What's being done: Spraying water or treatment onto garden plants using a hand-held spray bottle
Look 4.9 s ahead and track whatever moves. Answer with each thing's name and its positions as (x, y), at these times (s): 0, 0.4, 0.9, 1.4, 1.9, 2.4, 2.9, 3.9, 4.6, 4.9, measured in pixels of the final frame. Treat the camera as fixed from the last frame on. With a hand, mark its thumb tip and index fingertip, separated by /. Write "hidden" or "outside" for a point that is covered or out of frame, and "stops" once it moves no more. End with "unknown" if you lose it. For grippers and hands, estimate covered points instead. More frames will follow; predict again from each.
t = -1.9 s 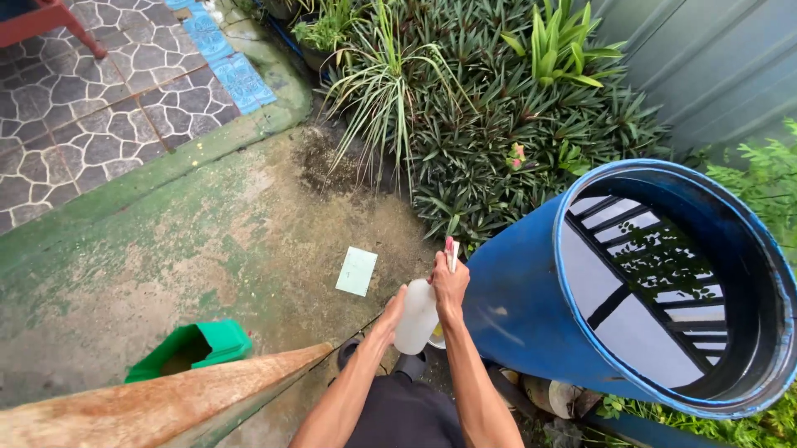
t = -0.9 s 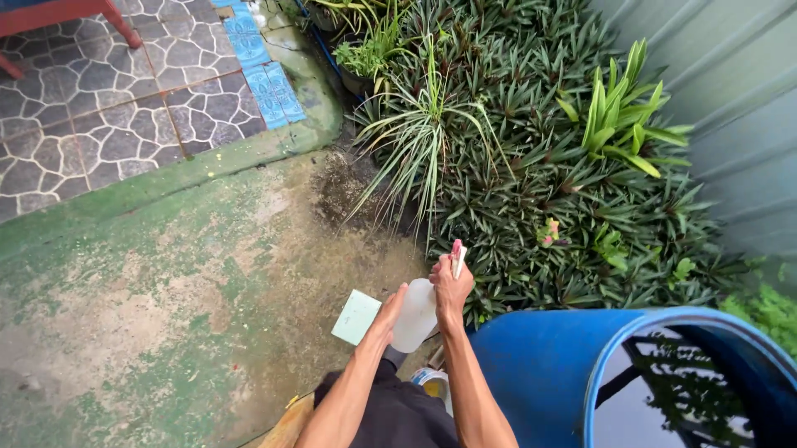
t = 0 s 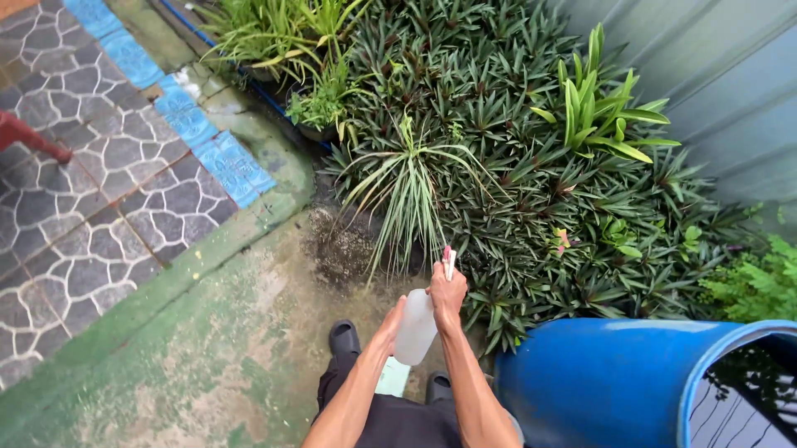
translucent spray bottle with pink and white trigger: (420, 317) (388, 300) (391, 297) (386, 301) (391, 300) (384, 296) (324, 263) (291, 221) (305, 168) (287, 145)
left hand: (408, 295)/(420, 316) (392, 274)/(396, 297) (386, 276)/(388, 298) (387, 278)/(388, 302) (383, 281)/(392, 303) (379, 278)/(379, 296) (324, 244)/(329, 267) (298, 204)/(299, 227) (308, 149)/(305, 173) (301, 133)/(302, 157)
right hand: (437, 264)/(432, 279) (411, 253)/(405, 262) (407, 239)/(403, 245) (405, 245)/(399, 254) (407, 247)/(402, 255) (397, 244)/(392, 255) (341, 212)/(334, 221) (320, 175)/(311, 183) (335, 121)/(327, 131) (323, 112)/(314, 121)

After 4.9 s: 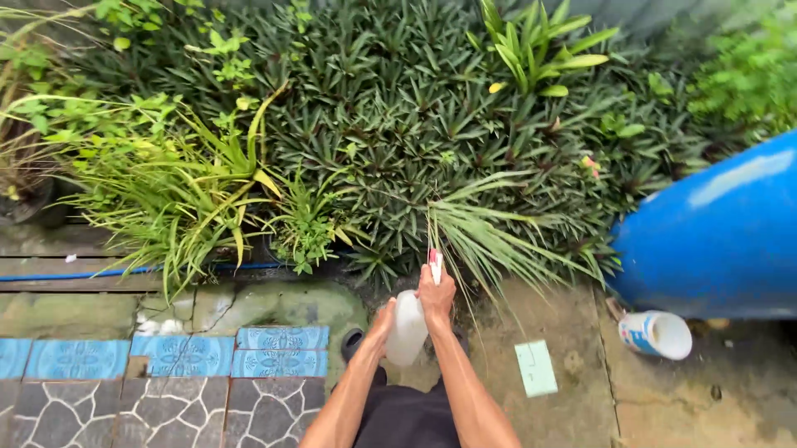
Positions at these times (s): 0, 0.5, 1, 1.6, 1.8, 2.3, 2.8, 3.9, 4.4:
translucent spray bottle with pink and white trigger: (408, 319) (407, 336) (440, 361) (456, 368) (460, 367) (453, 363) (413, 356) (386, 351) (357, 355)
left hand: (403, 296)/(408, 309) (400, 310)/(402, 327) (432, 337)/(438, 358) (449, 340)/(448, 360) (452, 342)/(453, 363) (449, 337)/(446, 354) (404, 333)/(409, 345) (370, 332)/(378, 346) (339, 341)/(348, 357)
right hand: (422, 268)/(418, 281) (430, 285)/(423, 297) (466, 310)/(458, 321) (488, 319)/(480, 322) (495, 327)/(488, 333) (477, 316)/(473, 322) (414, 304)/(414, 307) (373, 300)/(377, 294) (334, 306)/(335, 317)

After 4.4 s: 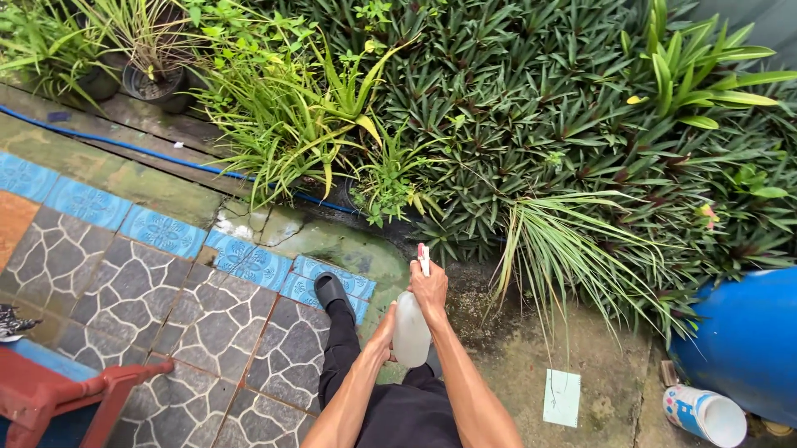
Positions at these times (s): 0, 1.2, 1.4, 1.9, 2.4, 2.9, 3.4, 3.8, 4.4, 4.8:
translucent spray bottle with pink and white trigger: (412, 319) (447, 331) (459, 337) stops
left hand: (396, 299)/(396, 318) (438, 309)/(432, 322) (451, 316)/(444, 328) (455, 317)/(448, 333) (452, 313)/(447, 329) (452, 315)/(449, 331) (450, 316)/(449, 334) (451, 317)/(448, 333) (449, 316)/(446, 330) (449, 314)/(446, 326)
right hand: (413, 266)/(409, 275) (462, 280)/(461, 279) (482, 288)/(475, 299) (481, 289)/(480, 289) (485, 289)/(477, 296) (484, 291)/(476, 297) (483, 291)/(479, 293) (485, 295)/(475, 305) (479, 293)/(474, 294) (484, 293)/(475, 304)

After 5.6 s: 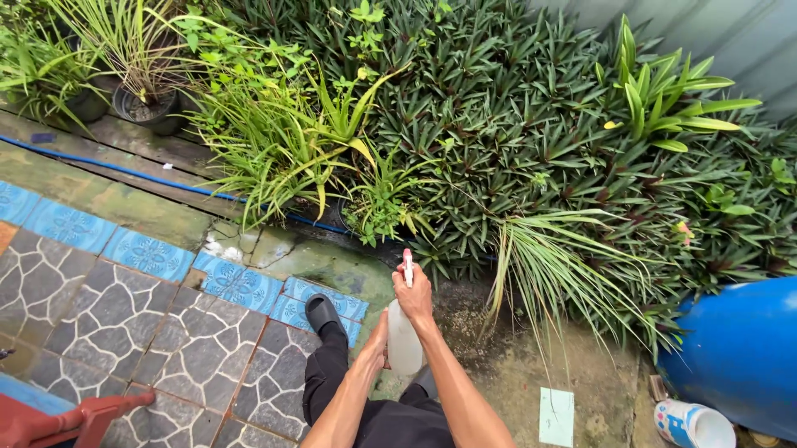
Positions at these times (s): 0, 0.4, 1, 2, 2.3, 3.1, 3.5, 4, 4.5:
translucent spray bottle with pink and white trigger: (403, 324) (365, 248) (317, 187) (280, 200) (255, 215) (309, 253) (304, 253) (273, 244) (244, 243)
left hand: (388, 308)/(391, 327) (349, 234)/(357, 253) (309, 172)/(319, 175) (289, 220)/(287, 188) (264, 239)/(267, 206) (318, 277)/(309, 241) (316, 277)/(306, 242) (290, 263)/(276, 233) (262, 255)/(255, 226)
right hand: (395, 274)/(397, 271) (348, 188)/(350, 188) (310, 127)/(312, 142) (286, 138)/(287, 150) (260, 153)/(259, 162) (314, 191)/(312, 205) (289, 191)/(294, 195) (251, 182)/(251, 191) (207, 182)/(223, 180)

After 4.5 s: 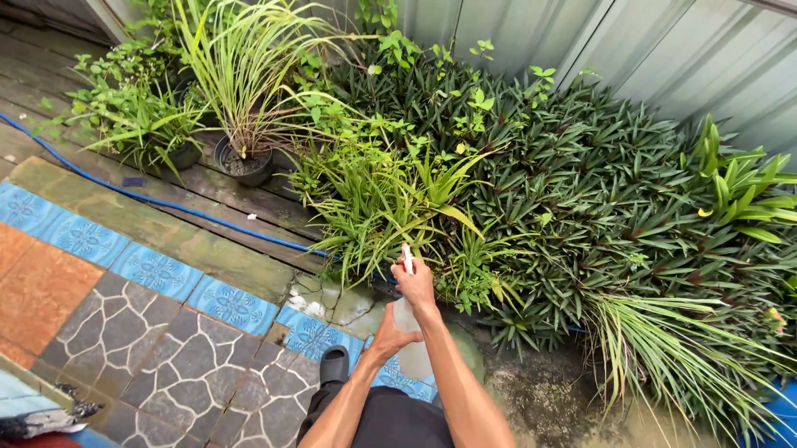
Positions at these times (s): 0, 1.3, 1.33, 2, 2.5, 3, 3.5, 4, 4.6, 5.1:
translucent spray bottle with pink and white trigger: (412, 326) (410, 298) (411, 299) (418, 288) (432, 275) (442, 274) (434, 276) (416, 303) stops
left hand: (427, 338)/(406, 304) (428, 310)/(402, 280) (427, 310)/(402, 280) (434, 302)/(409, 271) (444, 284)/(425, 258) (455, 270)/(440, 243) (465, 231)/(437, 205) (439, 243)/(422, 238) (423, 244)/(417, 250) (426, 246)/(421, 249)
right hand: (391, 268)/(397, 264) (398, 237)/(400, 236) (399, 237)/(400, 237) (426, 245)/(428, 234) (454, 274)/(436, 271) (428, 301)/(435, 281) (419, 305)/(431, 281) (406, 323)/(412, 307) stops

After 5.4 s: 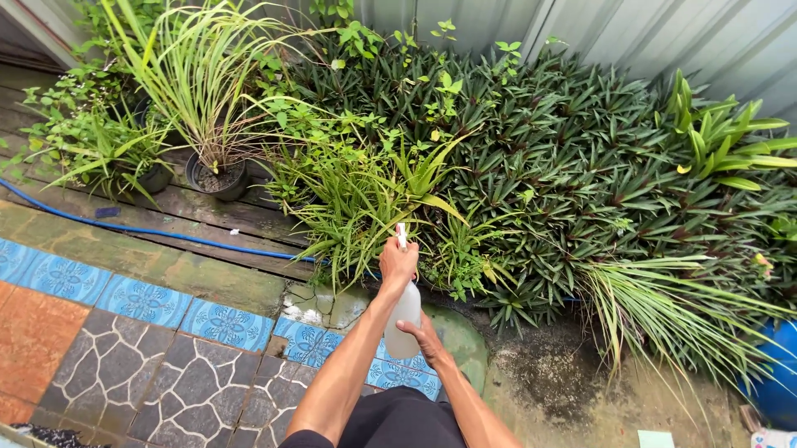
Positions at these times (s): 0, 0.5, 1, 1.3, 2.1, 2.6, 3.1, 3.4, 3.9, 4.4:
translucent spray bottle with pink and white trigger: (402, 307) (396, 302) (377, 302) (346, 279) (353, 274) (403, 285) (426, 288) (405, 289) (351, 286) (342, 291)
left hand: (408, 246)/(406, 249) (400, 239)/(398, 241) (376, 237)/(378, 242) (350, 218)/(355, 221) (379, 214)/(380, 221) (431, 223)/(428, 227) (447, 223)/(444, 228) (419, 224)/(417, 229) (361, 220)/(362, 223) (350, 226)/(350, 229)
right hand: (393, 322)/(398, 308) (387, 314)/(391, 305) (374, 314)/(375, 300) (337, 295)/(348, 282) (336, 283)/(350, 277) (388, 293)/(398, 284) (416, 298)/(424, 286) (394, 299)/(402, 285) (340, 298)/(350, 285) (333, 303)/(343, 286)

